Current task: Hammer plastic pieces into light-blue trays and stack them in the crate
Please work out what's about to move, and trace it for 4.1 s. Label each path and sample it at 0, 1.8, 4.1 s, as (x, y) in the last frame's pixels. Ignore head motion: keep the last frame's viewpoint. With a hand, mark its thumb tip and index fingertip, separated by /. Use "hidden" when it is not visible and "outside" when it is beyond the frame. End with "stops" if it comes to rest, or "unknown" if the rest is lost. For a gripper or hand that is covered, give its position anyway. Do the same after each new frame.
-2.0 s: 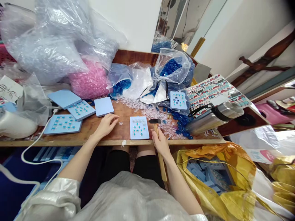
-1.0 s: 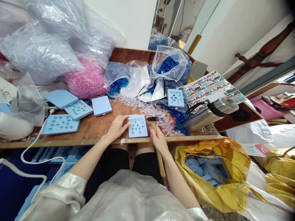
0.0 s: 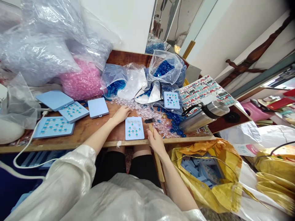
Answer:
left hand: (130, 112)/(132, 112) (130, 133)/(132, 128) (133, 132)/(134, 130)

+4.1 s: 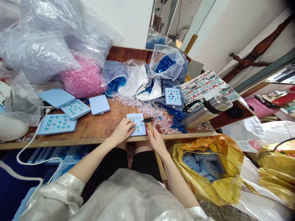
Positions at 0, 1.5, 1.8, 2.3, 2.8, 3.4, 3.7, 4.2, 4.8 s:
left hand: (135, 128)/(136, 126) (131, 117)/(131, 115) (140, 128)/(139, 127) (139, 128)/(138, 123) (139, 128)/(138, 123) (124, 105)/(126, 105) (123, 114)/(124, 112) (122, 117)/(122, 112) (119, 115)/(120, 113)

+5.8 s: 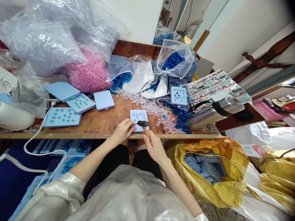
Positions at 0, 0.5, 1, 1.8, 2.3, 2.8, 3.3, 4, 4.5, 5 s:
small hammer with wooden handle: (146, 131) (145, 129) (161, 125) (159, 125) (156, 123) (158, 122) (159, 123) (159, 123) (159, 124) (159, 127)
translucent blue plastic piece: hidden hidden hidden hidden hidden hidden hidden (139, 113) (143, 127) (142, 126)
left hand: (135, 127)/(136, 126) (136, 128)/(135, 126) (117, 90)/(119, 86) (136, 117)/(137, 116) (136, 116)/(138, 116) (124, 95)/(125, 92) (117, 90)/(119, 87) (135, 113)/(137, 111) (141, 128)/(141, 126) (140, 127)/(139, 126)
right hand: (144, 136)/(142, 135) (145, 134)/(143, 134) (158, 126)/(155, 126) (158, 126)/(154, 126) (154, 125)/(151, 124) (156, 124)/(153, 123) (156, 124)/(152, 124) (157, 124)/(153, 124) (157, 125)/(153, 124) (155, 128)/(152, 126)

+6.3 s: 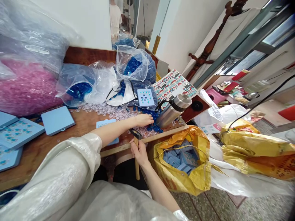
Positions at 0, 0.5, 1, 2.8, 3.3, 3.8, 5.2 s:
small hammer with wooden handle: (136, 142) (129, 140) (120, 137) hidden hidden (128, 134) (111, 131)
left hand: (150, 124)/(151, 125) (99, 131)/(104, 128) (99, 132)/(103, 131) (107, 125)/(112, 122) (115, 128)/(113, 129) (112, 129)/(109, 128) (96, 134)/(98, 134)

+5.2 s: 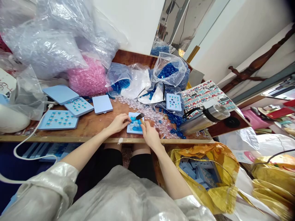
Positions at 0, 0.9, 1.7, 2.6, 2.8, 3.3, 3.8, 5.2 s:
small hammer with wooden handle: (143, 123) (144, 124) (143, 126) (144, 124) (144, 125) (144, 127) (145, 128) (157, 128)
light-blue tray: (136, 123) (136, 123) (137, 124) (137, 124) (137, 124) (137, 124) (140, 125) (142, 125)
translucent blue plastic piece: (137, 129) (137, 129) (137, 129) (137, 129) (137, 129) (137, 129) (141, 131) (145, 130)
left hand: (130, 122)/(131, 123) (132, 122)/(132, 121) (133, 123)/(134, 120) (132, 124)/(134, 121) (132, 124)/(134, 121) (133, 125)/(135, 122) (135, 125)/(137, 123) (138, 123)/(134, 114)
right hand: (142, 125)/(143, 126) (143, 126)/(144, 127) (142, 129)/(142, 129) (144, 127)/(144, 127) (144, 127)/(143, 128) (143, 129)/(143, 129) (144, 130)/(143, 129) (156, 126)/(151, 128)

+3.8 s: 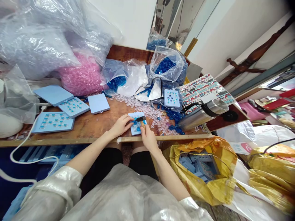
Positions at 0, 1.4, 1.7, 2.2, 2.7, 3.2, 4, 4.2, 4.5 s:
small hammer with wooden handle: (143, 126) (155, 125) (148, 128) stops
light-blue tray: (138, 123) (140, 123) (134, 122) (84, 128) (87, 118) stops
light-blue tray: (98, 103) (98, 103) (98, 103) (98, 103) (98, 98) (125, 125) stops
translucent blue plastic piece: (139, 129) (143, 128) (135, 128) (85, 135) (87, 123) stops
left hand: (133, 123)/(135, 122) (136, 122)/(132, 112) (133, 117)/(126, 111) (82, 126)/(76, 118) (101, 103)/(103, 96) (120, 119)/(122, 113) (114, 106)/(116, 102) (118, 104)/(119, 104) (118, 112)/(119, 110)
right hand: (142, 128)/(141, 127) (154, 123)/(149, 126) (147, 127)/(142, 129) stops

